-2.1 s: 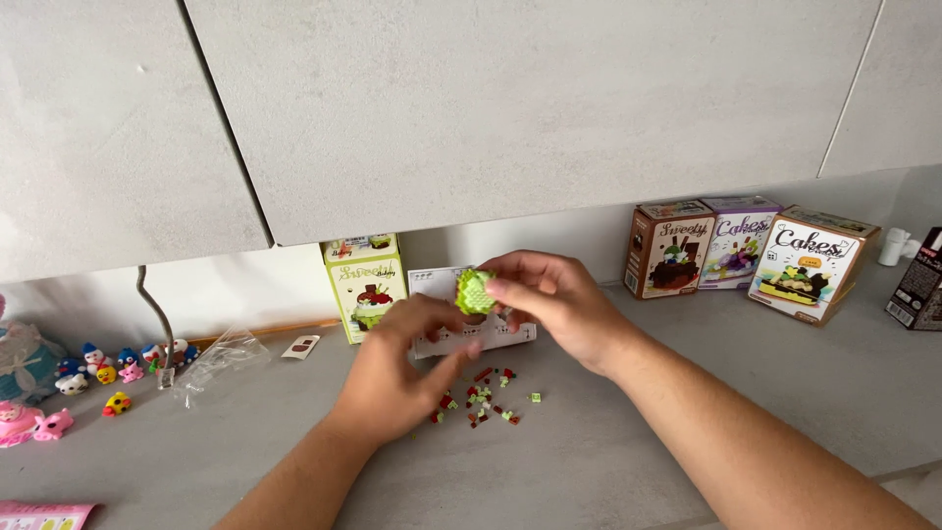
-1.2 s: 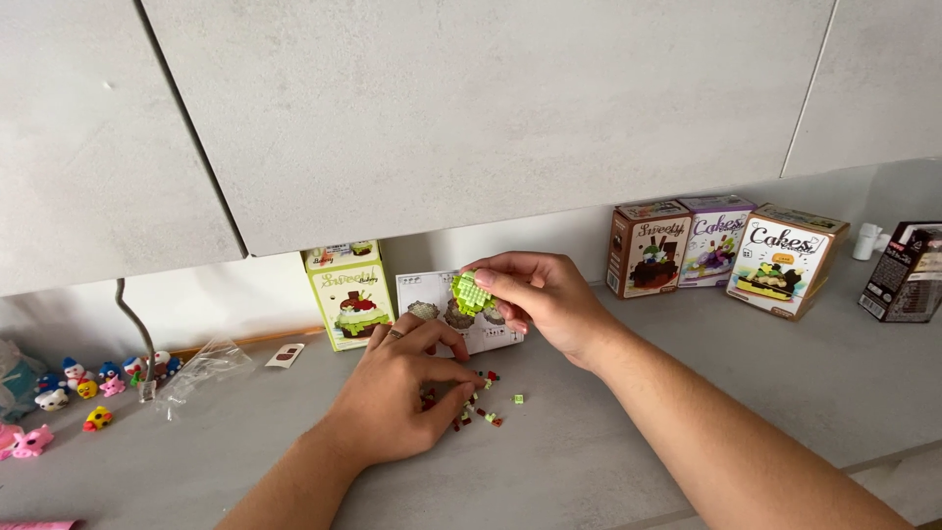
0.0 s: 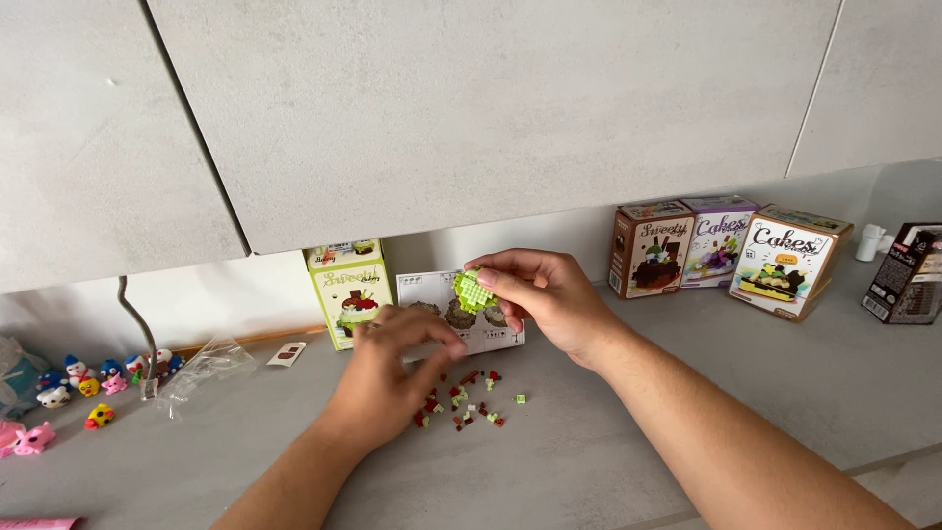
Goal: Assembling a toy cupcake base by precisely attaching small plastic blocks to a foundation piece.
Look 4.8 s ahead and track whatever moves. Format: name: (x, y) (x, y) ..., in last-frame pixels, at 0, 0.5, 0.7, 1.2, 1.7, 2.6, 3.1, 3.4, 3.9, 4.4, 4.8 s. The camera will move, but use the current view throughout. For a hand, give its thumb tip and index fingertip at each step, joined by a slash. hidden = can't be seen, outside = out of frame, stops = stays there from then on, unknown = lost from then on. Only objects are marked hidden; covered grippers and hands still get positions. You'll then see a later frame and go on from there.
round lime-green brick cupcake base: (474, 290) (456, 310) (452, 313) (448, 310) (446, 309) (445, 309) (442, 308) (439, 306) stops
tiny lime-green block: (465, 347) (435, 309) (436, 309) (438, 311) (373, 529) stops
left hand: (461, 351)/(459, 354) (425, 313)/(429, 310) (427, 316)/(431, 310) (426, 314)/(434, 309) (424, 309)/(428, 305) (424, 309)/(428, 304) (425, 313)/(425, 305) (422, 304)/(423, 295) stops
right hand: (480, 277)/(464, 274) (462, 306)/(449, 290) (454, 312)/(443, 289) (447, 315)/(441, 289) (448, 312)/(442, 285) (446, 313)/(440, 282) (452, 313)/(449, 285) (450, 313)/(444, 283) stops

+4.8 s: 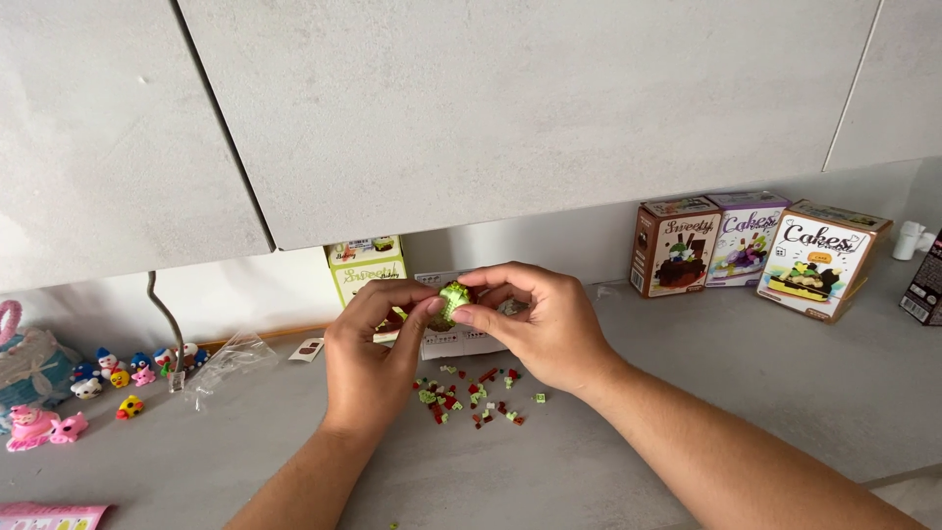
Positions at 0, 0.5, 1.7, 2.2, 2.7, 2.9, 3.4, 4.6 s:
round lime-green brick cupcake base: (453, 300) (451, 308) (452, 307) (398, 281) (394, 285) (394, 287) (408, 292) (416, 294)
left hand: (437, 298)/(435, 289) (437, 307)/(443, 285) (445, 313)/(442, 296) (391, 288)/(390, 280) (383, 288)/(384, 284) (384, 289)/(385, 286) (400, 293)/(400, 286) (406, 297)/(407, 289)
right hand: (465, 315)/(466, 280) (462, 316)/(459, 283) (469, 313)/(462, 268) (425, 388)/(431, 407) (402, 527)/(378, 528) (397, 518)/(372, 526) (408, 510)/(412, 506) (440, 415)/(456, 409)

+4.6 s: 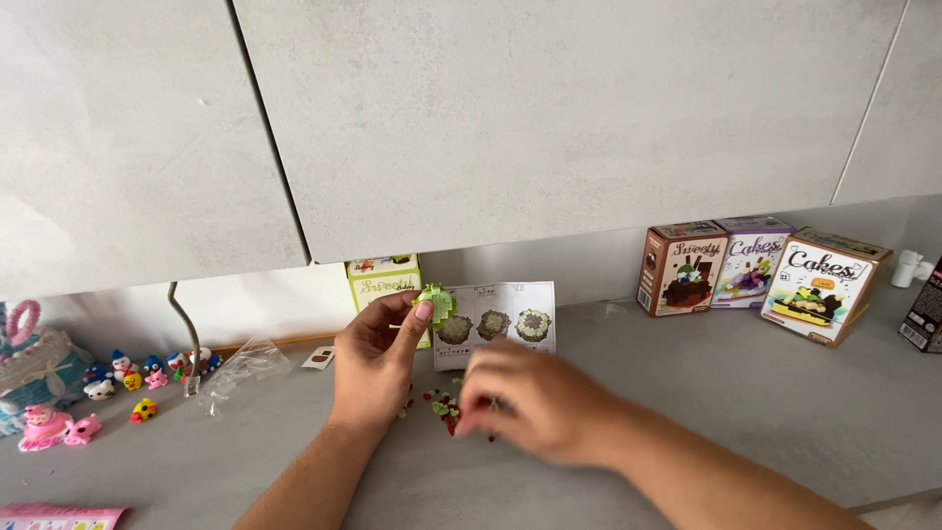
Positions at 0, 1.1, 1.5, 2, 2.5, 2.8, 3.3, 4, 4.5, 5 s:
right hand: (459, 425)/(473, 420) (532, 377)/(533, 379) (532, 378)/(532, 380) (530, 381)/(531, 383) (530, 380)/(530, 384) (529, 381)/(532, 386) (531, 379)/(535, 386) (543, 312)/(533, 299) (587, 282)/(590, 277) (588, 280)/(591, 281)

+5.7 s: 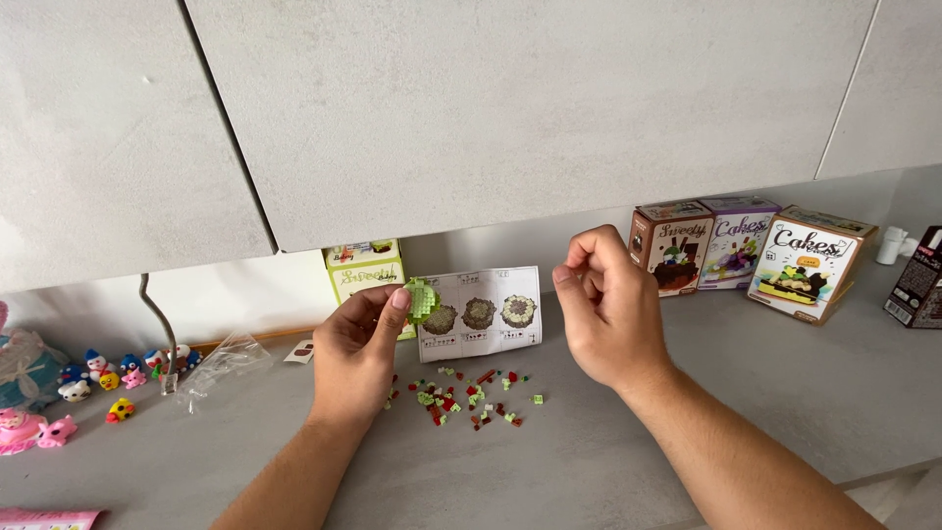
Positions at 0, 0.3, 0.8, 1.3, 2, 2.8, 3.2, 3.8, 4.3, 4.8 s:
right hand: (566, 271)/(570, 271) (565, 276)/(568, 275) (566, 279)/(568, 278) (566, 283)/(565, 282) (562, 281)/(563, 281) (550, 269)/(549, 272) stops

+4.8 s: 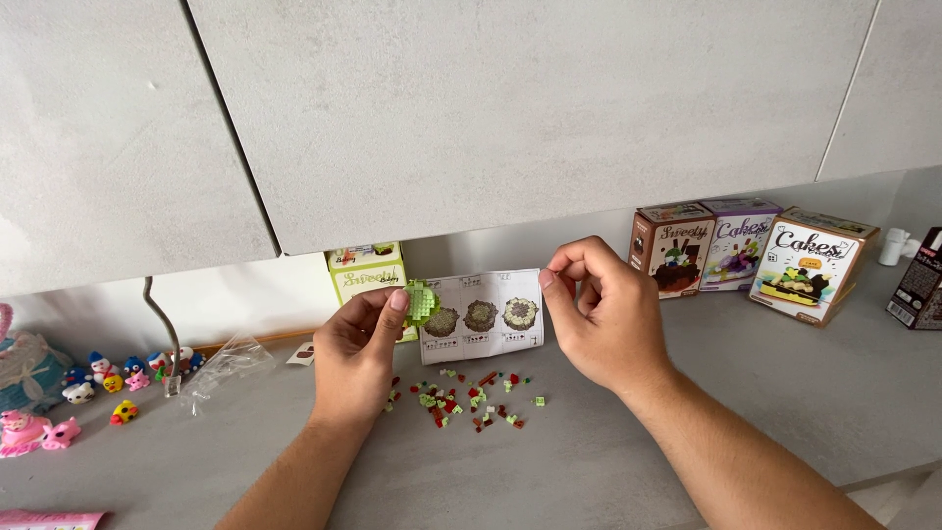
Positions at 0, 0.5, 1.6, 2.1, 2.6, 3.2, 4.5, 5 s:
round lime-green brick cupcake base: (419, 300) (420, 301) (446, 272) (437, 281) (442, 284) (444, 288) (453, 289) (454, 291)
left hand: (406, 293)/(413, 295) (406, 291)/(415, 294) (437, 262)/(438, 258) (425, 277)/(427, 276) (430, 278)/(430, 267) (432, 284)/(432, 278) (424, 274)/(443, 265) (417, 272)/(443, 266)
right hand: (552, 275)/(552, 275) (552, 275)/(551, 275) (550, 243)/(547, 251) (582, 236)/(563, 235) (579, 234)/(558, 235) (580, 232)/(558, 236) (574, 235)/(552, 240) (572, 235)/(551, 239)

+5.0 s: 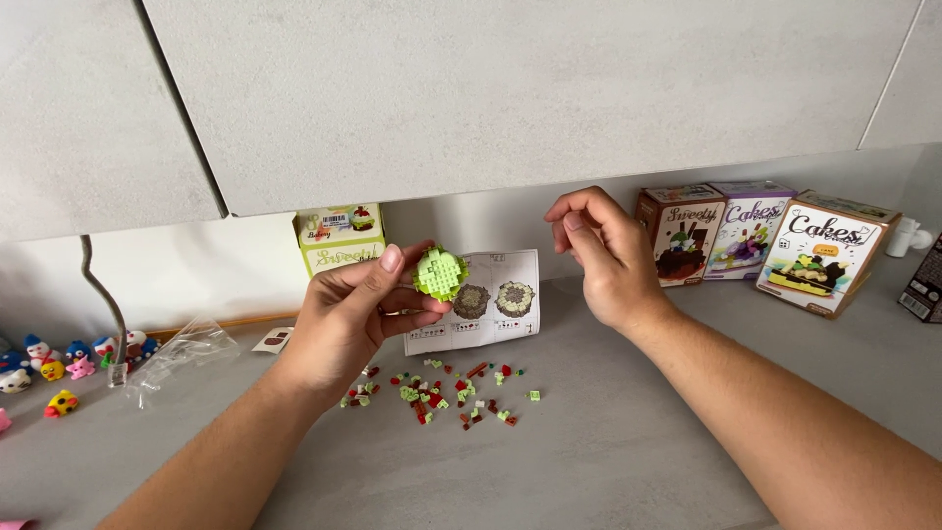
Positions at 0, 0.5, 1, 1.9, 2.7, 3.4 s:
round lime-green brick cupcake base: (440, 274) (440, 274) (439, 274) (441, 275) (440, 275) (425, 262)
left hand: (397, 251)/(428, 247) (395, 253)/(423, 248) (393, 252)/(425, 247) (397, 257)/(426, 247) (408, 261)/(428, 248) (425, 270)/(415, 247)
right hand: (572, 215)/(548, 220) (573, 215)/(549, 220) (573, 214)/(549, 219) (570, 214)/(548, 219) (571, 214)/(549, 219) (524, 361)/(514, 368)

